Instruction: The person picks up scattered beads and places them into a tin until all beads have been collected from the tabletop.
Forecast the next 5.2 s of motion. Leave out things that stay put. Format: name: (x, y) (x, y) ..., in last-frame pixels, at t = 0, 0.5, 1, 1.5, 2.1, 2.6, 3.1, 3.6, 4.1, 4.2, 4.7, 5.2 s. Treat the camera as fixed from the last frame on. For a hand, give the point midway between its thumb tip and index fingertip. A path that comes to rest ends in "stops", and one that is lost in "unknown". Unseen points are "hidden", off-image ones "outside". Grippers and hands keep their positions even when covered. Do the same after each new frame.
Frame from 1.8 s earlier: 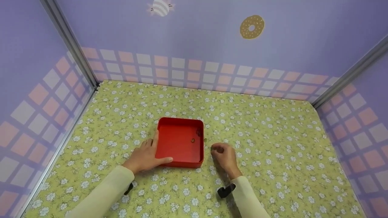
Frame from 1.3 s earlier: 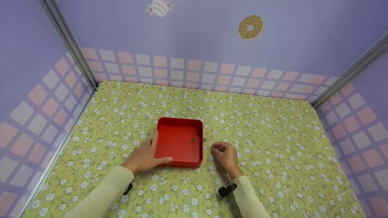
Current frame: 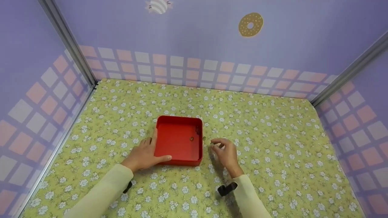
small dark glass bead: (212, 143) (210, 143) (207, 141) (205, 141) (201, 141) (198, 142) (193, 135) stops
right hand: (209, 141) (207, 139) (205, 138) (204, 138) (201, 139) (200, 139) (200, 140) (202, 138) (203, 137) stops

